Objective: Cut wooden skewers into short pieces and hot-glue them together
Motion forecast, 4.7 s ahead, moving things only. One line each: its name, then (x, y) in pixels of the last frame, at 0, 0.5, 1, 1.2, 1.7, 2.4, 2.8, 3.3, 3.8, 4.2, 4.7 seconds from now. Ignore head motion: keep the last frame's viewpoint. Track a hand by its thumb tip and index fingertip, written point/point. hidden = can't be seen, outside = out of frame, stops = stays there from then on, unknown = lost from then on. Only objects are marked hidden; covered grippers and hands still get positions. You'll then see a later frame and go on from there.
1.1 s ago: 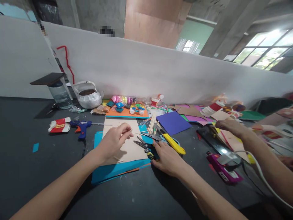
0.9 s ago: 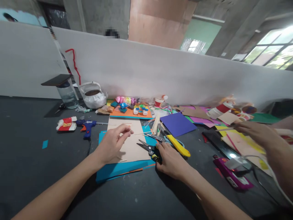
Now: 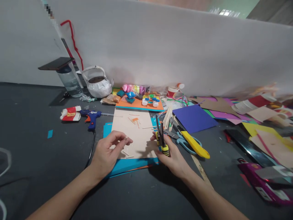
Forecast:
black and yellow snips: (162, 142) (149, 159) (148, 163) (148, 162) (149, 162) (150, 162) (151, 163) (150, 162) (156, 158) (151, 164) (153, 160)
short wooden skewer piece: (127, 139) (130, 148) (130, 150) (131, 151) (130, 150) (131, 150) (131, 151) (129, 149) (131, 149) stops
left hand: (127, 138)/(127, 140) (126, 148)/(131, 149) (125, 151)/(132, 153) (124, 151)/(132, 152) (126, 150)/(132, 153) (127, 150)/(133, 151) (129, 150)/(134, 152) (126, 149)/(130, 149) (128, 149)/(132, 150) (127, 151)/(133, 153) (129, 149)/(135, 149)
right hand: (156, 150)/(153, 137) (150, 166)/(145, 151) (152, 173)/(146, 159) (150, 172)/(146, 157) (155, 173)/(148, 160) (152, 172)/(148, 162) (157, 171)/(151, 164) (151, 171)/(147, 162) (154, 170)/(153, 163) (155, 174)/(151, 166) (153, 170)/(151, 161)

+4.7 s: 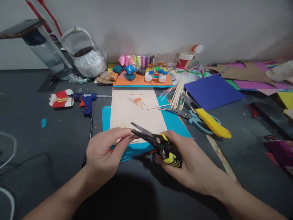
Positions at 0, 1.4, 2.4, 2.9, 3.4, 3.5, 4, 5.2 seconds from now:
black and yellow snips: (163, 146) (165, 147) (170, 129) (170, 128) (171, 126) stops
left hand: (130, 136)/(138, 136) (132, 135)/(132, 152) (133, 133)/(134, 138) (131, 138)/(129, 141) (131, 138)/(128, 143) (129, 138)/(127, 143) (132, 135)/(131, 141) (140, 134)/(137, 131)
right hand: (162, 156)/(160, 147) (167, 155)/(166, 149) (165, 138)/(173, 132) (165, 135)/(175, 126) (153, 138)/(153, 140) (144, 142)/(144, 144) (139, 140)/(140, 143) (132, 145)/(138, 141)

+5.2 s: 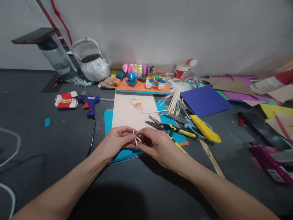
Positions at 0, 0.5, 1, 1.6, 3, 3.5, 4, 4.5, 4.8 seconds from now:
short wooden skewer piece: (135, 136) (136, 134) (137, 135) (136, 137) (139, 140) (139, 140) (139, 142) (142, 136) (142, 134)
bunch of short skewer pieces: (137, 140) (138, 139) (139, 137) (138, 139) (141, 140) (142, 141) (140, 142) (143, 135) (144, 134)
left hand: (141, 135)/(137, 133) (143, 138)/(142, 133) (144, 136)/(145, 132) (144, 139)/(140, 148) (145, 136)/(140, 146) (145, 136)/(142, 143) (144, 136)/(139, 144) (124, 125)/(125, 126) (123, 128)/(124, 131)
right hand: (133, 145)/(138, 142) (137, 144)/(135, 134) (137, 141)/(131, 132) (136, 144)/(130, 133) (138, 146)/(135, 135) (139, 146)/(135, 136) (138, 147)/(135, 136) (140, 141)/(139, 130) (141, 138)/(140, 129)

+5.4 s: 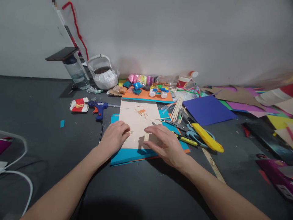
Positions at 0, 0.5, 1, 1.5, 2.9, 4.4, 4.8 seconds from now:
blue hot glue gun: (100, 108) (100, 108) (100, 108) (100, 108) (100, 108) (101, 105) (106, 98)
short wooden skewer piece: (146, 137) (143, 139) (133, 146) (134, 146) hidden (107, 118) (96, 113)
bunch of short skewer pieces: (147, 137) (144, 139) (135, 147) (136, 146) hidden (134, 146) (134, 146)
left hand: (130, 132)/(128, 133) (126, 123)/(127, 126) (127, 134)/(126, 137) (128, 145)/(128, 146) (146, 147)/(143, 141) (108, 120)/(106, 114) (98, 115)/(94, 109)
right hand: (145, 141)/(144, 133) (142, 142)/(141, 134) (133, 151)/(130, 144) (137, 149)/(134, 142) (141, 140)/(141, 146) (101, 108)/(105, 105) (101, 104)/(105, 103)

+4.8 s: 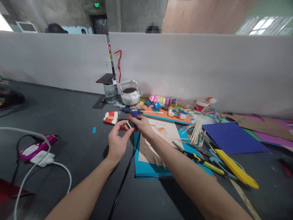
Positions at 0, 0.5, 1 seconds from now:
blue hot glue gun: (134, 114) (172, 128) (189, 138)
short wooden skewer piece: (129, 126) (136, 131) (151, 147)
left hand: (131, 128)/(128, 122) (137, 134)/(135, 126) (152, 152)/(152, 141)
right hand: (129, 119)/(130, 118) (171, 138)/(170, 145) (175, 152)/(172, 151)

